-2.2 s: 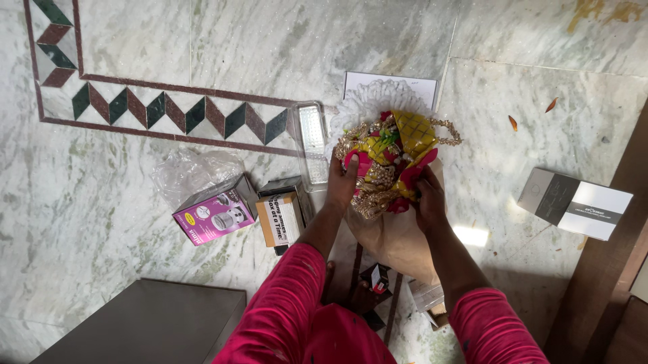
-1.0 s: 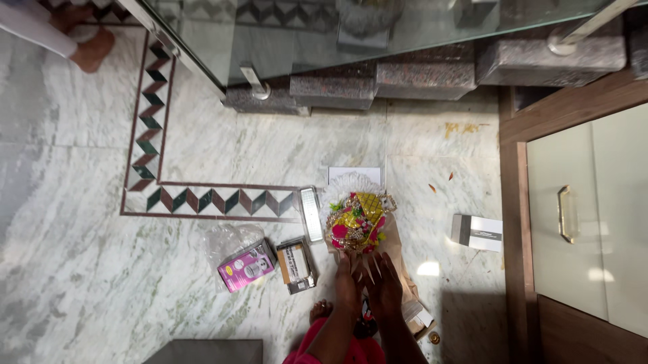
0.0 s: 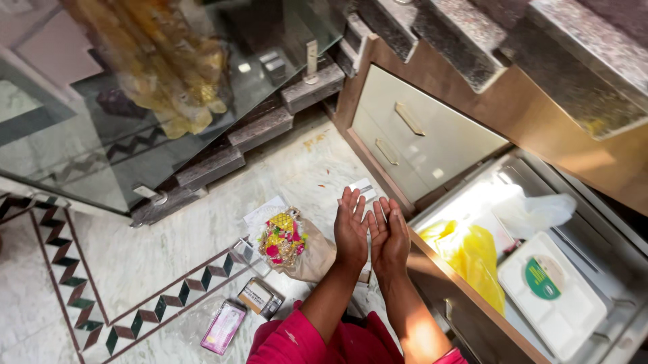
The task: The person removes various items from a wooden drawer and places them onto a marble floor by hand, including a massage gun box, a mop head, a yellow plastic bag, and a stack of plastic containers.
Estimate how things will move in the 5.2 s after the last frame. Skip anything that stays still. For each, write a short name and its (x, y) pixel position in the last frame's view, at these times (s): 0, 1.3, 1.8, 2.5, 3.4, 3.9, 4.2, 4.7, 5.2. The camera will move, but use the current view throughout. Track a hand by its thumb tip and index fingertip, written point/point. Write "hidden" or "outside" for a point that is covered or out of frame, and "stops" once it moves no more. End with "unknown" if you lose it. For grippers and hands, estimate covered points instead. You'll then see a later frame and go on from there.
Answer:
yellow plastic bag: (468, 258) (473, 257) (508, 267) (501, 275) (498, 264) stops
pack of white compartment plates: (552, 295) (552, 295) (552, 295) (552, 295) (553, 299) (558, 296) (572, 280) (559, 248) (510, 213)
left hand: (339, 203)/(348, 189) (466, 250)/(446, 218) (508, 233)/(482, 244) (477, 256)/(476, 244) (532, 271)/(513, 253) (532, 262)/(509, 257) (547, 248)/(526, 243) (527, 221)/(507, 218) (472, 195)/(458, 200)
right hand: (396, 213)/(391, 201) (482, 290)/(478, 296) (534, 275)/(520, 283) (534, 289)/(526, 307) (567, 331)/(579, 346) (589, 327)/(597, 340) (616, 312)/(618, 319) (618, 284)/(614, 281) (570, 242)/(569, 234)

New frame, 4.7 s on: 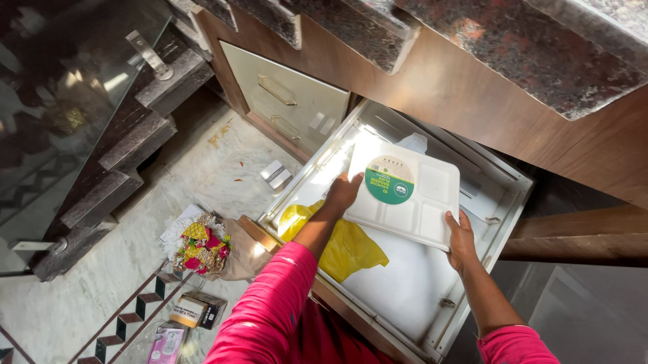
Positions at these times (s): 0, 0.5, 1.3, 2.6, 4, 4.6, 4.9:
pack of white compartment plates: (403, 192) (333, 177) (173, 193) (103, 236) (200, 241) (196, 231) (198, 232)
left hand: (361, 176)/(353, 177) (284, 171)/(284, 177) (113, 216)/(128, 220) (49, 279)/(66, 278) (181, 269)/(182, 274) (179, 259)/(178, 263) (182, 261)/(178, 264)
right hand: (448, 213)/(452, 209) (385, 190)/(390, 180) (227, 182)/(230, 170) (137, 214)/(140, 202) (210, 223)/(214, 219) (206, 214)/(208, 211) (206, 216)/(207, 213)

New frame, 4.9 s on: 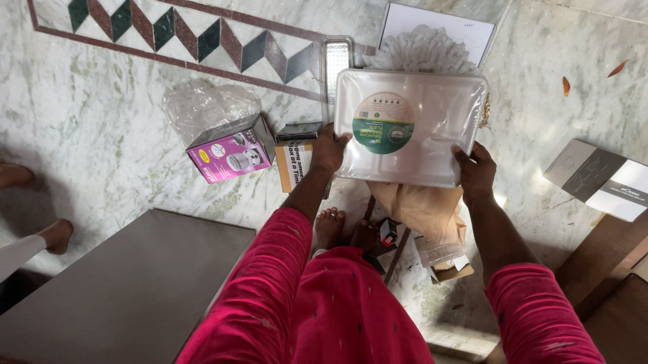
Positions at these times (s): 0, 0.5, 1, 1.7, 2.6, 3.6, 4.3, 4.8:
pack of white compartment plates: (408, 127) (403, 131) (404, 128) (357, 141) stops
left hand: (349, 136)/(341, 127) (356, 149)/(325, 120) (356, 163)/(327, 130) (326, 217)/(304, 189) unknown
right hand: (455, 148)/(460, 140) (445, 159)/(469, 144) (443, 179)/(469, 160) (397, 244)/(426, 233) unknown

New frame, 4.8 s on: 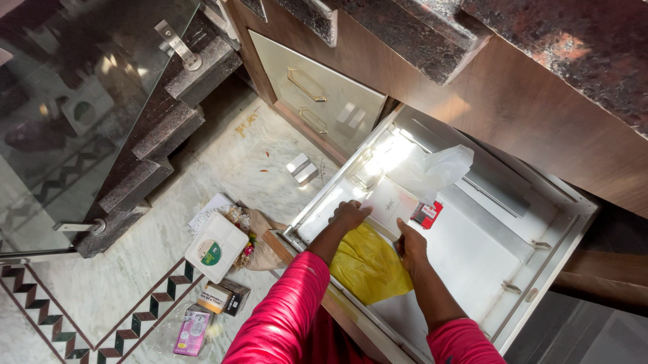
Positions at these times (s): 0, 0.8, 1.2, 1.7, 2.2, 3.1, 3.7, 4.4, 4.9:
flat pale pink box: (390, 206) (403, 186) (356, 169) (260, 170) (183, 194) (199, 239) (238, 233) (238, 231) (223, 248)
left hand: (373, 209)/(358, 204) (371, 197)/(368, 184) (326, 186)/(325, 176) (236, 196)/(242, 184) (169, 225)/(175, 216) (197, 260)/(200, 258) (237, 248)/(236, 249) (244, 242)/(242, 247) (215, 256)/(217, 259)
right hand: (399, 219)/(401, 231) (411, 210)/(413, 204) (369, 193)/(371, 188) (276, 190)/(281, 180) (195, 205)/(200, 193) (204, 237)/(210, 232) (246, 230)/(249, 227) (251, 229)/(248, 225) (238, 241)/(240, 236)

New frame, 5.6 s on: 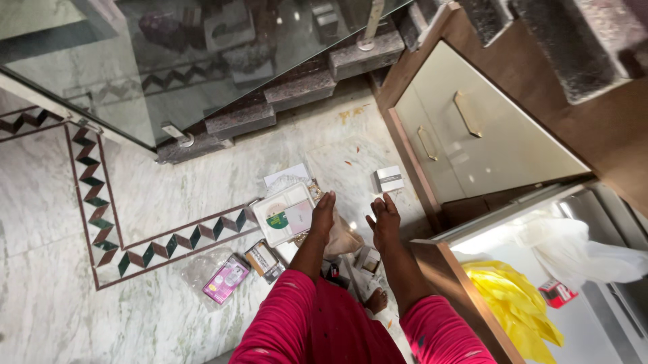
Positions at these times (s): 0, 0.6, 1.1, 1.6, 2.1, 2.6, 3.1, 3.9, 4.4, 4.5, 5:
small clear plastic container: hidden hidden (523, 237) (514, 235) (528, 245) (560, 218) (455, 171) (330, 187) (322, 213) (325, 213) (331, 206)
left hand: (333, 193)/(329, 193) (503, 196)/(489, 187) (523, 242)/(496, 235) (513, 247)/(487, 231) (522, 245)/(495, 237) (534, 215)/(503, 207) (435, 181)/(432, 179) (321, 201)/(326, 204) (319, 224)/(320, 222) (323, 224)/(325, 225) (331, 218)/(331, 217)
right hand: (376, 202)/(384, 194) (562, 220)/(567, 210) (537, 257)/(534, 255) (518, 251)/(514, 252) (534, 265)/(529, 263) (563, 241)/(554, 236) (473, 184)/(459, 187) (346, 191)/(339, 199) (340, 216)/(335, 219) (341, 215)/(338, 218) (342, 209)/(342, 209)

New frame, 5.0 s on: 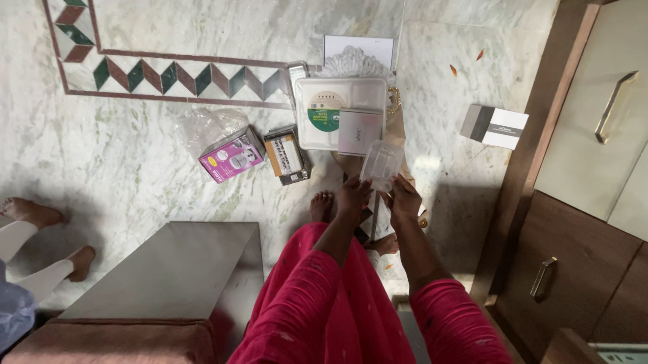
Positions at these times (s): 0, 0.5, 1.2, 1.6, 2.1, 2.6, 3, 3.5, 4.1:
small clear plastic container: (382, 166) (376, 142) (369, 141) (345, 153) stops
left hand: (370, 179)/(371, 176) (367, 156)/(367, 151) (366, 158)/(347, 147) (352, 201)/(345, 191) (362, 240)/(366, 224) outside outside outside outside
right hand: (394, 180)/(393, 176) (385, 156)/(387, 148) (382, 168)/(389, 159) (358, 215)/(359, 207) (402, 262)/(410, 242) outside outside outside outside

